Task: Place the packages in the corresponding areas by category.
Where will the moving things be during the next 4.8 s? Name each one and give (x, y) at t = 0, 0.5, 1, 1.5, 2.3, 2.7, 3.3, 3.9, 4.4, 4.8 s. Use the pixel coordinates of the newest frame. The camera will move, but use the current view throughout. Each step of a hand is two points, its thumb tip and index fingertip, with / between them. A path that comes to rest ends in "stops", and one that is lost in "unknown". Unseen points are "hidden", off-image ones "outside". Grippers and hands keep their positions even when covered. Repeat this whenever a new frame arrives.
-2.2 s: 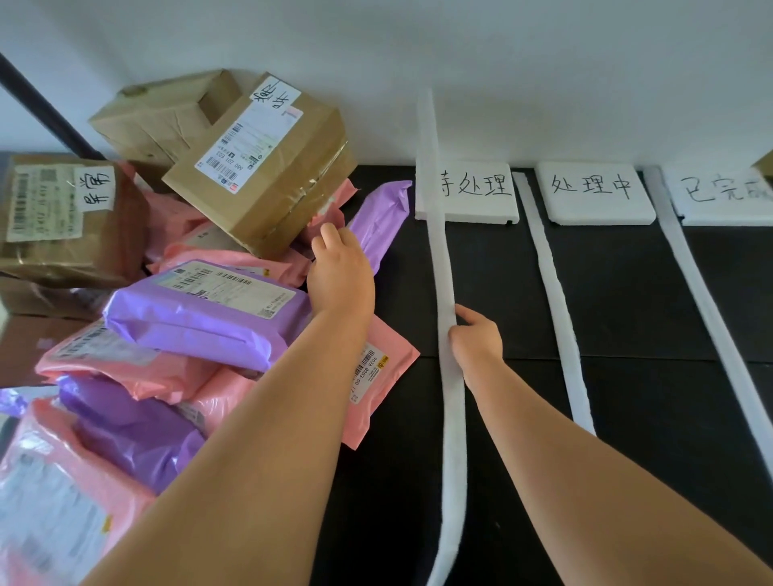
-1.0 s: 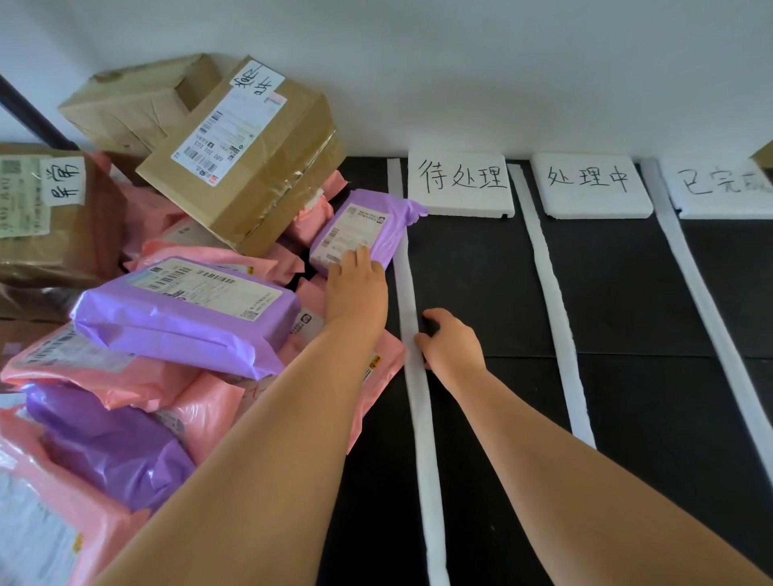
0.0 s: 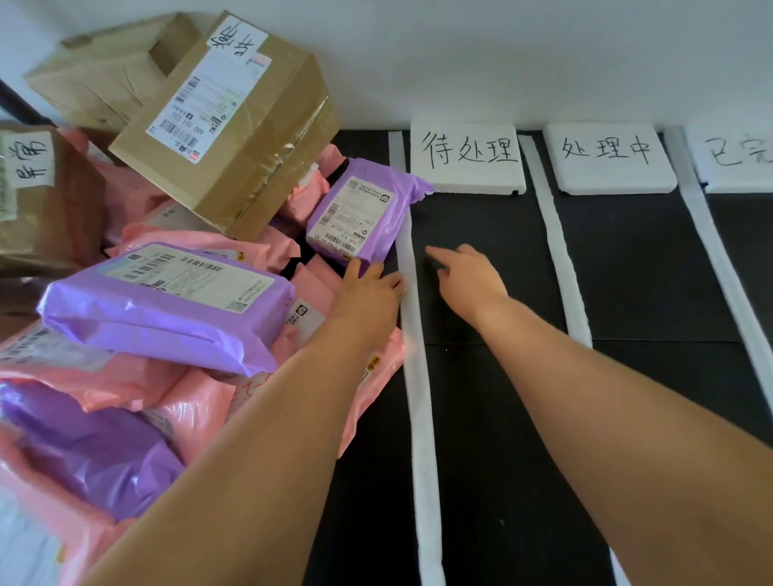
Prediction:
white divider strip: (415, 356) (414, 355) (416, 381) (418, 410) (433, 409) (439, 401) (414, 401) (414, 407) (413, 400) (413, 400)
left hand: (382, 312)/(403, 274) (390, 311)/(402, 273) (387, 349)/(396, 318) (374, 493)/(384, 451) (365, 510)/(378, 451) (367, 510)/(376, 451) (378, 535)/(393, 478) (364, 557)/(394, 500) outside/(368, 538) outside/(310, 529)
right hand: (447, 266)/(430, 241) (434, 268)/(403, 230) (451, 322)/(441, 296) (420, 475)/(422, 415) (442, 452)/(447, 401) (443, 455)/(447, 401) (418, 471)/(424, 414) (433, 517)/(417, 444) (436, 573)/(418, 501) (430, 528)/(419, 475)

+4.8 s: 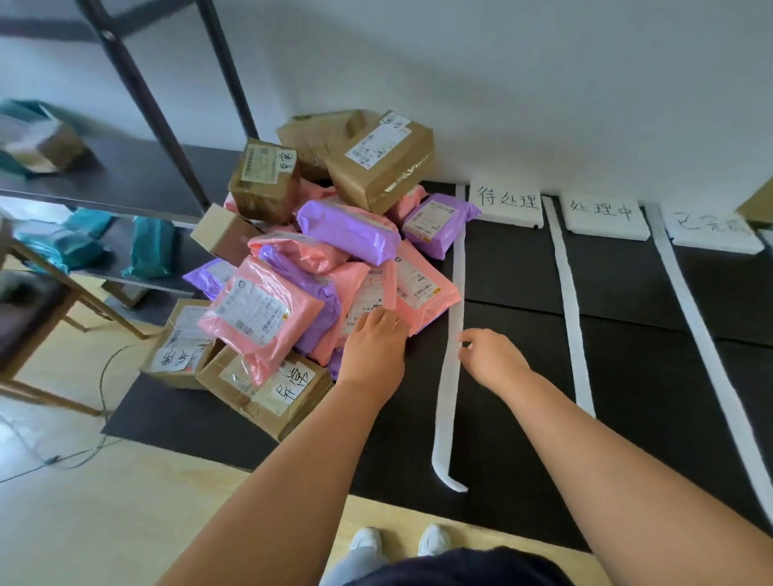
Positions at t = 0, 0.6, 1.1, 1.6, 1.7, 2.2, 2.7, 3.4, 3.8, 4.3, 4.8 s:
flat pink mailer bag: (257, 314) (257, 314) (258, 314) (257, 312) (255, 309) (280, 275) (351, 241) (317, 138) (313, 126) (305, 145) (288, 149)
left hand: (397, 339)/(407, 317) (289, 332)/(295, 296) (210, 314)/(211, 286) (209, 327)/(219, 305) (209, 324)/(222, 301) (223, 249)/(233, 225) (293, 178)/(302, 195) (201, 71)/(215, 111) (196, 64)/(182, 118) (183, 29)/(195, 46) (168, 11)/(183, 40)
right hand: (462, 348)/(458, 333) (354, 303)/(354, 288) (277, 335)/(292, 333) (283, 336)/(282, 338) (283, 332)/(278, 332) (316, 253)/(307, 259) (398, 149)/(394, 144) (396, 131)/(394, 139) (410, 92)/(388, 93) (380, 110)/(372, 121) (365, 56)/(387, 57)

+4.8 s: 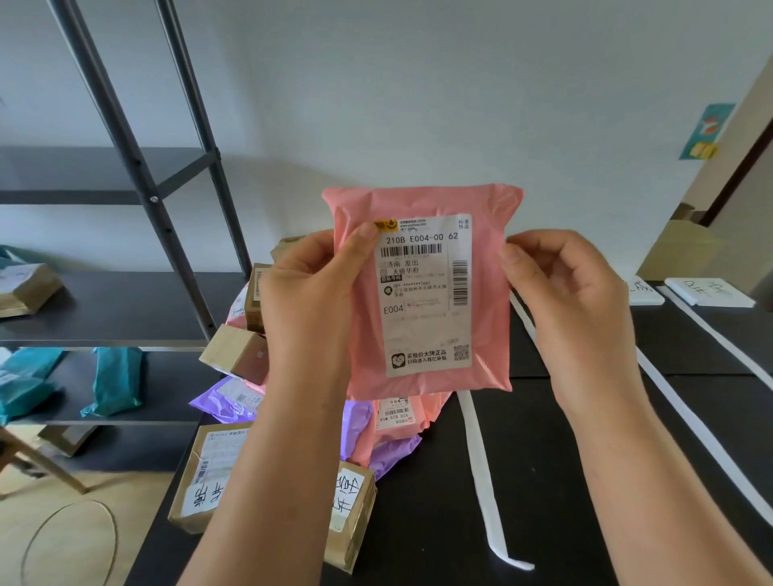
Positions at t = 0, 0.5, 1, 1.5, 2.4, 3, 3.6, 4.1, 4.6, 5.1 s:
flat pink mailer bag: (425, 292) (447, 310) (457, 314) (441, 323) (637, 413) (770, 456) (663, 373) (593, 334) (565, 326) (574, 323)
left hand: (376, 228)/(378, 240) (382, 232)/(366, 236) (401, 259)/(389, 248) (432, 278)/(426, 280) (562, 394)/(551, 377) (758, 448)/(732, 444) (645, 359)/(630, 356) (592, 331)/(583, 329) (570, 331)/(565, 326) (589, 336)/(568, 317)
right hand: (504, 247)/(506, 243) (515, 245)/(512, 256) (528, 250)/(519, 255) (497, 289)/(516, 255) outside/(769, 445) outside (757, 373)/(765, 363) (648, 331)/(641, 322) (610, 328)/(608, 330) (620, 329)/(611, 319)

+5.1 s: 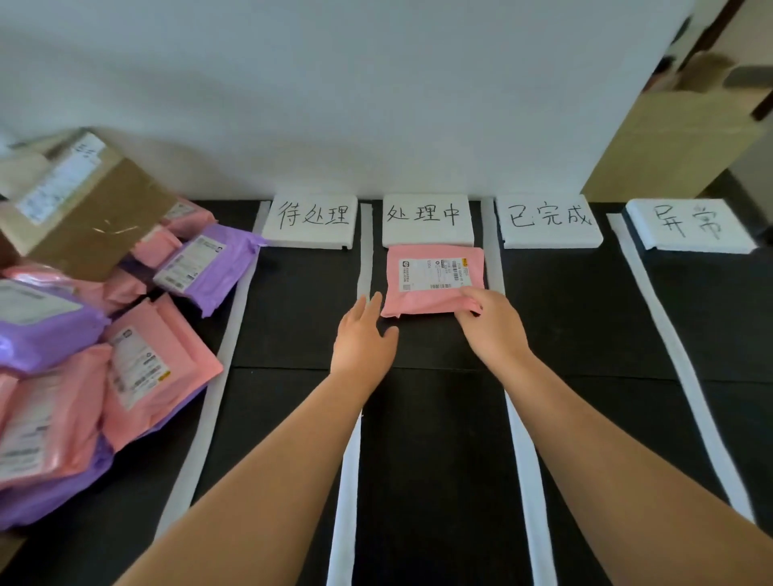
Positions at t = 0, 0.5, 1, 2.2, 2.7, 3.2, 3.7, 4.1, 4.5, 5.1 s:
large labeled cardboard box: (79, 203) (79, 203) (79, 203) (95, 200) (42, 163) outside outside outside outside outside
left hand: (392, 325)/(375, 288) (176, 417)/(174, 360) outside outside/(3, 196) outside outside outside outside outside outside
right hand: (460, 308)/(460, 287) (286, 393)/(306, 351) outside/(28, 352) (20, 237)/(72, 248) outside/(21, 193) outside outside outside outside outside

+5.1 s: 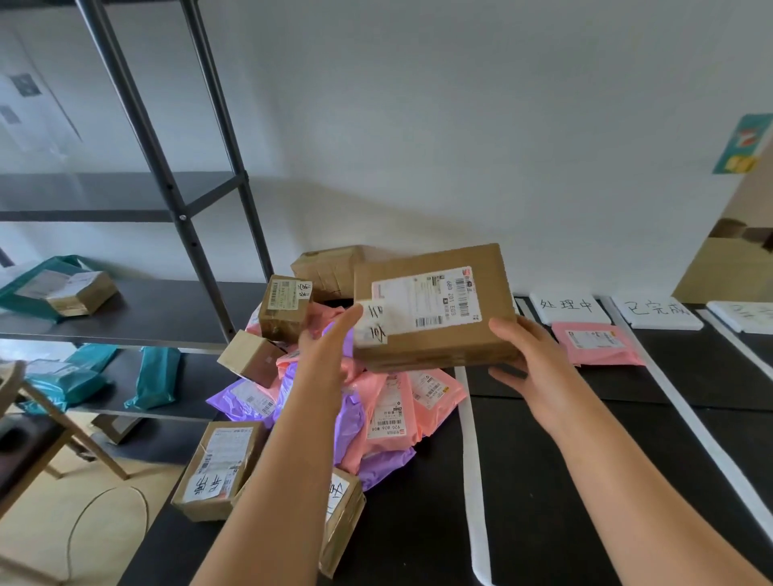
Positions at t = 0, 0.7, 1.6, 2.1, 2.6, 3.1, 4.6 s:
large labeled cardboard box: (432, 306) (438, 322) (439, 297) (448, 307) (534, 406) outside outside
left hand: (367, 311)/(343, 324) (404, 319)/(388, 310) (404, 296)/(387, 304) (405, 305)/(405, 321) (502, 389)/(497, 400) outside outside
right hand: (489, 322)/(492, 313) (481, 298)/(496, 292) (490, 310)/(484, 287) (500, 312)/(500, 292) (593, 417)/(623, 390) outside outside

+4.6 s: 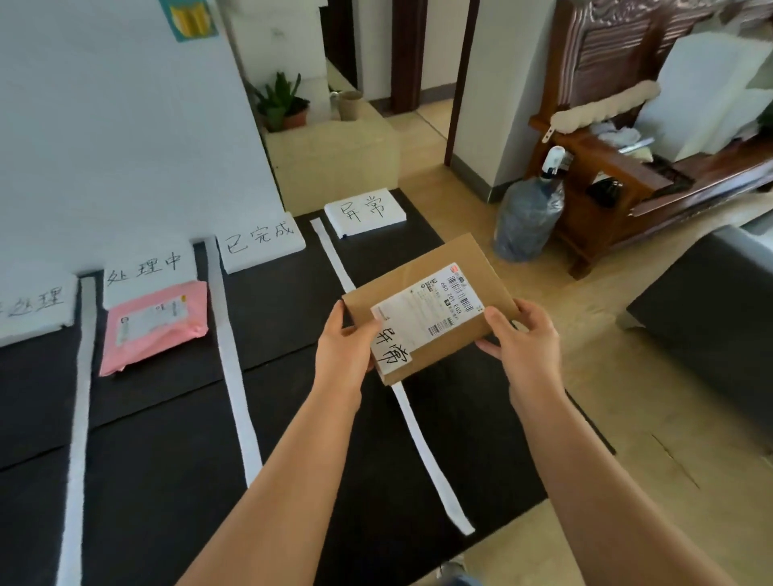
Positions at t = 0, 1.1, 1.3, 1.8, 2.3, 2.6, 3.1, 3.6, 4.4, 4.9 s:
large labeled cardboard box: (429, 308) (395, 240) (396, 237) (397, 234) (397, 234) hidden hidden hidden hidden hidden
left hand: (379, 317)/(358, 301) (379, 246)/(368, 236) (379, 245)/(352, 233) (329, 309)/(308, 280) outside outside outside outside outside outside
right hand: (492, 307)/(512, 294) (435, 227)/(441, 228) (436, 228)/(452, 219) (377, 262)/(382, 238) outside/(35, 558) outside outside outside outside outside

